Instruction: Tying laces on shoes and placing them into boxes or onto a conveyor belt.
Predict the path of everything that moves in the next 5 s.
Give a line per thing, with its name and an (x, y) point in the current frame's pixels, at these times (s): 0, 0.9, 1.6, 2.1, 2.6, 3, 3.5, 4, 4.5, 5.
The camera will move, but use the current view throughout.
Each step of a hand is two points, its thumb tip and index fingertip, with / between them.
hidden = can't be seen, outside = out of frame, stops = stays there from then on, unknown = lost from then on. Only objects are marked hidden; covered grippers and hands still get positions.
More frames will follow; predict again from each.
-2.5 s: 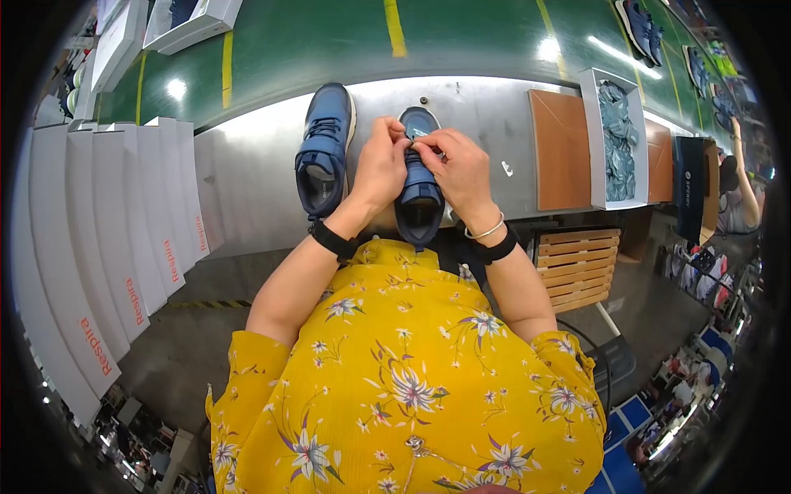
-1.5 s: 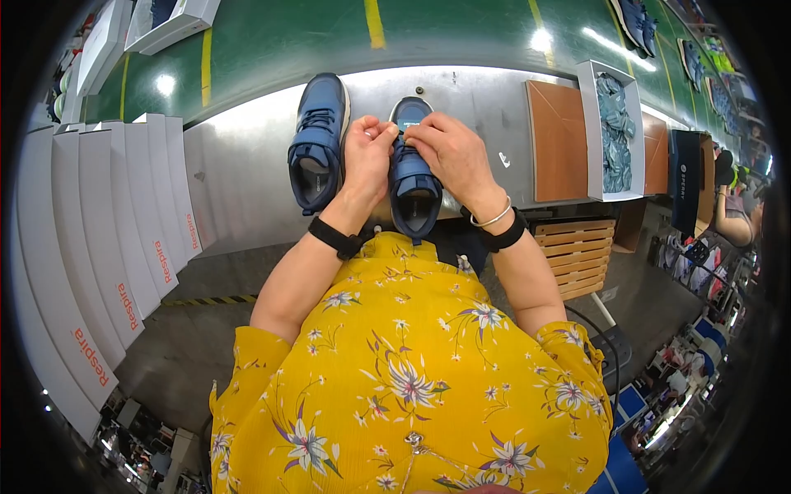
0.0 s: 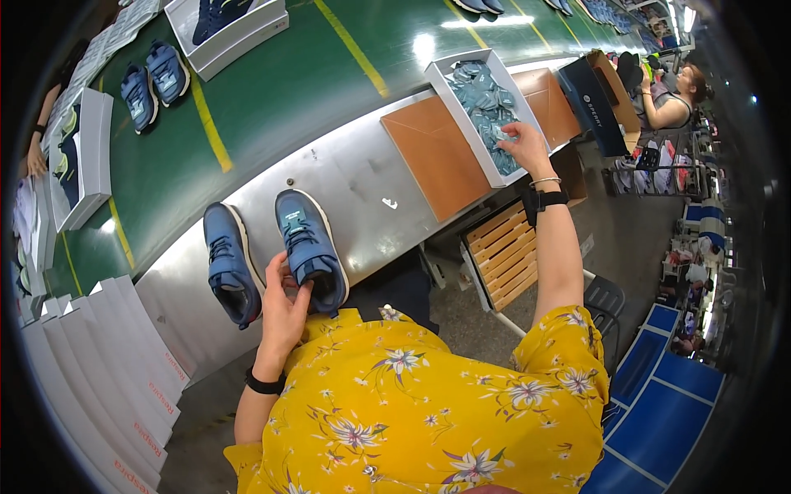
blue strap sneaker: (310, 249) (307, 221) stops
blue strap sneaker: (232, 264) (232, 264) (253, 284) (245, 299) (245, 299) (247, 295) stops
small teal tag: (294, 224) (295, 193) stops
small teal tag: hidden hidden (260, 282) (237, 290) (234, 274) (241, 269) (241, 266) (242, 266) (241, 265) (242, 257)
left hand: (311, 286)/(289, 251) (231, 299)/(196, 272) (260, 316)/(239, 295) (232, 294)/(231, 283) (227, 282)/(230, 271) (236, 274)/(235, 265) (237, 268)/(236, 257) (237, 269)/(236, 257) (233, 262)/(233, 252) (240, 260)/(239, 250)
right hand: (500, 143)/(505, 131) (500, 134)/(503, 134) (277, 274)/(253, 274) (248, 288)/(237, 288) (250, 257)/(234, 246) (247, 254)/(233, 246) (252, 259)/(242, 250) (253, 261)/(245, 250) (252, 263)/(244, 253) (255, 261)/(253, 251)

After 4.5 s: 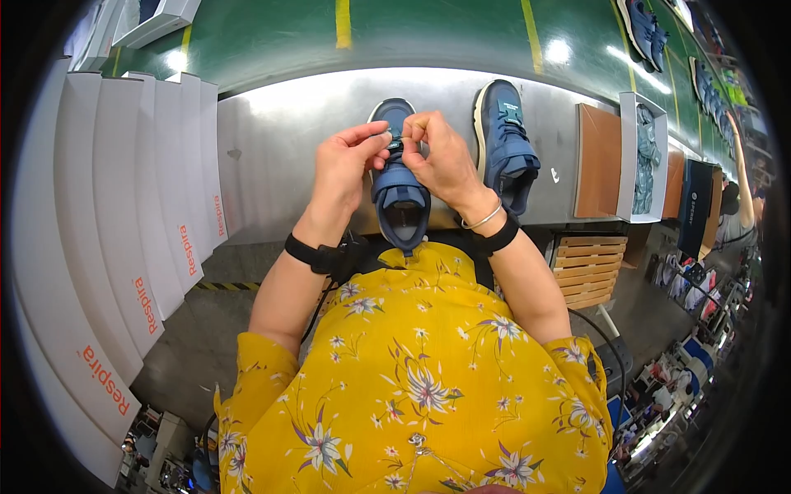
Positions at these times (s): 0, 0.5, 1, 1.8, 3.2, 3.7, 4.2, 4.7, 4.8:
left hand: (387, 134)/(387, 124) (396, 136)/(395, 126) (389, 137)/(394, 126) (382, 128)/(388, 122) (384, 141)/(377, 129) (378, 132)/(362, 124) (384, 147)/(380, 140) (377, 140)/(372, 127) (382, 137)/(380, 124)
right hand: (408, 147)/(416, 132) (413, 147)/(420, 136) (424, 141)/(428, 132) (405, 150)/(406, 142) (406, 149)/(406, 139) (404, 153)/(401, 143) (402, 149)/(407, 131) (402, 146)/(400, 135) (405, 145)/(402, 136)

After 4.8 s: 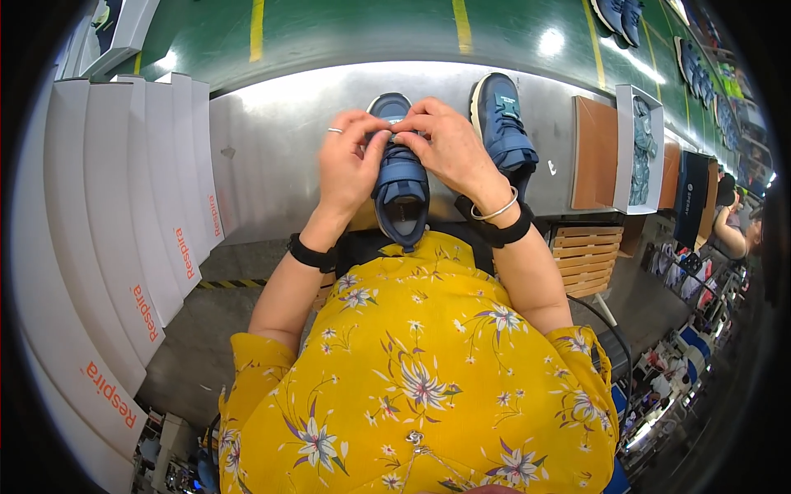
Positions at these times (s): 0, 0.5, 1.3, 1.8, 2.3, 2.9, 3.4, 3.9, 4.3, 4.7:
blue strap sneaker: (504, 136) (504, 136) (505, 139) (496, 133) (513, 124) outside outside stops
blue strap sneaker: (399, 172) (399, 172) (390, 167) (412, 137) (470, 69) outside outside stops
blue strap sneaker: (609, 12) (609, 12) (609, 12) (609, 12) (609, 12) (609, 12) outside outside (501, 98) (528, 138)
blue strap sneaker: (630, 20) (630, 20) (630, 20) (630, 20) (630, 20) (630, 20) (624, 5) outside (459, 57) (422, 120)
small teal tag: (506, 106) (506, 106) (505, 107) (494, 111) hidden hidden outside stops
small teal tag: (392, 125) (395, 130) (387, 131) (404, 107) hidden hidden outside stops
left hand: (379, 131)/(377, 119) (374, 150)/(384, 137) (383, 211)/(366, 166) (415, 177)/(396, 136) (376, 137)/(369, 121) (379, 163)/(374, 136) (380, 166)/(373, 138) (377, 165)/(371, 137) (355, 106)/(362, 96) (401, 150)/(397, 111)
right hand: (402, 139)/(399, 130) (421, 143)/(418, 137) (509, 208)/(509, 185) (467, 213)/(457, 183) (516, 86)/(503, 78) outside outside outside (483, 127)/(483, 127) (605, 138)/(607, 130)

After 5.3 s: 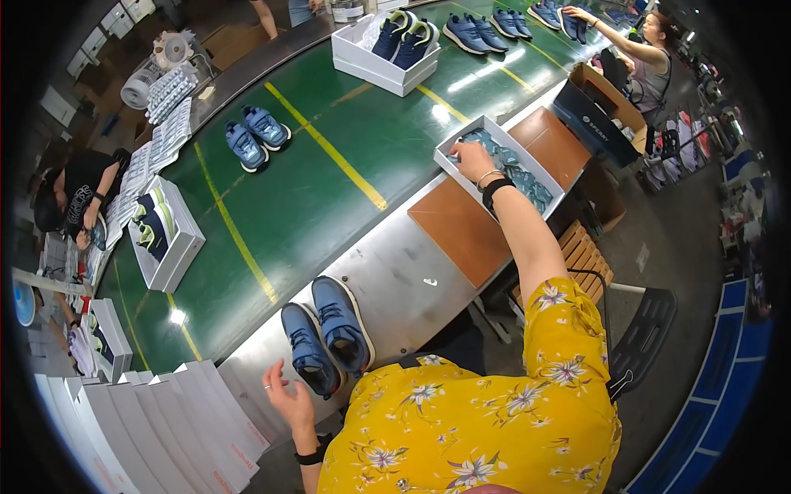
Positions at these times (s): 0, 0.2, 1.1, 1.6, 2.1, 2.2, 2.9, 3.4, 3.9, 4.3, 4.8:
left hand: (298, 381)/(283, 360) (311, 364)/(299, 343) (349, 320)/(336, 299) (330, 312)/(330, 304) (337, 311)/(332, 300) (340, 310)/(336, 301) (342, 301)/(336, 292) (343, 300)/(339, 293) (344, 292)/(340, 288) (340, 304)/(337, 306) (339, 304)/(335, 303)
right hand: (453, 164)/(453, 153) (454, 161)/(457, 153) (359, 303)/(347, 294) (354, 299)/(341, 291) (350, 299)/(334, 293) (351, 299)/(337, 289) (356, 302)/(354, 291) (358, 300)/(359, 293) (352, 303)/(349, 294) stops

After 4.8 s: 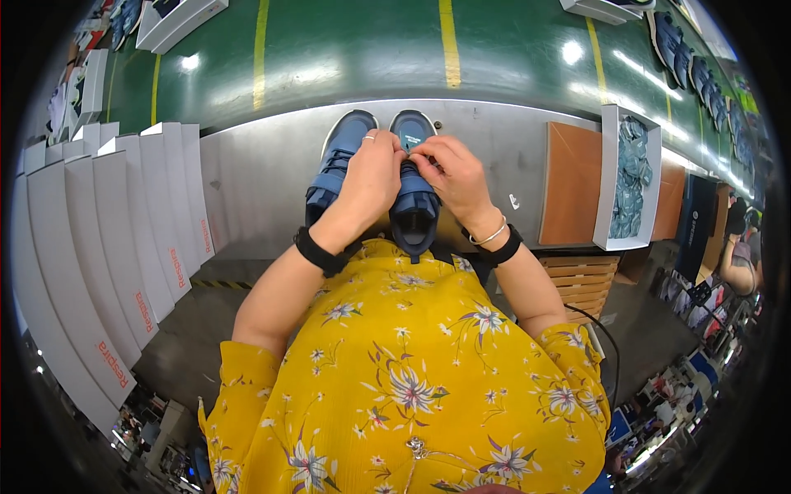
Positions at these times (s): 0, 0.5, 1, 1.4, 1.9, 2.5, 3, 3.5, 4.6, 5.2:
small teal tag: hidden hidden hidden hidden hidden hidden hidden hidden (329, 178) (325, 162)
left hand: (399, 150)/(395, 146) (392, 147)/(384, 136) (393, 143)/(378, 131) (392, 143)/(374, 133) (391, 160)/(395, 150) (391, 171)/(401, 151) (374, 170)/(383, 149) (297, 164)/(298, 150) (325, 189)/(328, 164) (322, 169)/(319, 137)
right hand: (418, 161)/(421, 151) (415, 161)/(415, 149) (420, 167)/(410, 155) (419, 164)/(411, 157) (416, 161)/(413, 155) (485, 169)/(485, 161) (616, 201)/(626, 194) (615, 202)/(624, 194) (365, 187)/(349, 180) (365, 154)/(351, 138)

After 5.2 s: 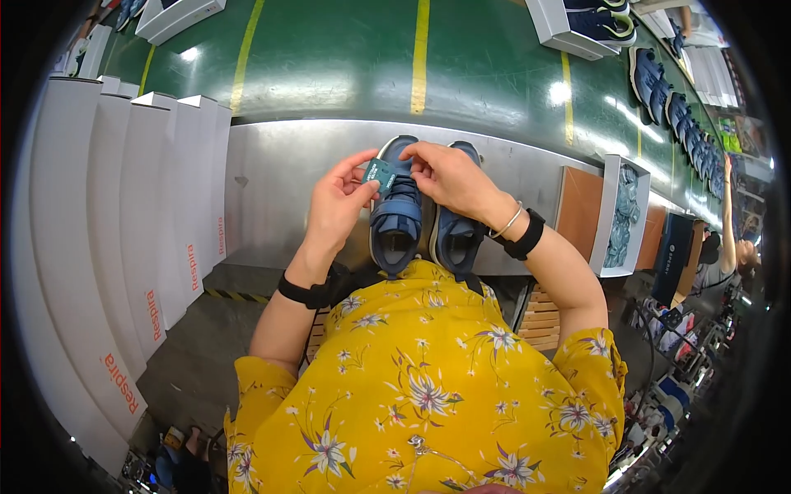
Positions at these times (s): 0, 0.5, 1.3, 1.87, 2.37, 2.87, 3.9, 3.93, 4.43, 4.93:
small teal tag: (379, 175) (382, 174) (388, 172) (392, 167) (399, 165) (392, 160) (389, 158) (388, 158) (395, 155) (402, 158)
left hand: (377, 181)/(375, 150) (383, 178)/(391, 156) (393, 175)/(393, 162) (395, 169)/(394, 158) (399, 165)/(400, 150) (398, 162)/(393, 153) (399, 161)/(393, 147) (399, 161)/(393, 147) (402, 157)/(394, 144) (403, 152)/(402, 144)
right hand: (419, 175)/(408, 157) (413, 175)/(400, 156) (414, 179)/(415, 159) (414, 176)/(424, 156) (413, 172)/(424, 155) (411, 172)/(421, 158) (410, 168)/(425, 154) (410, 168)/(424, 155) (417, 170)/(423, 161) (409, 172)/(417, 158)

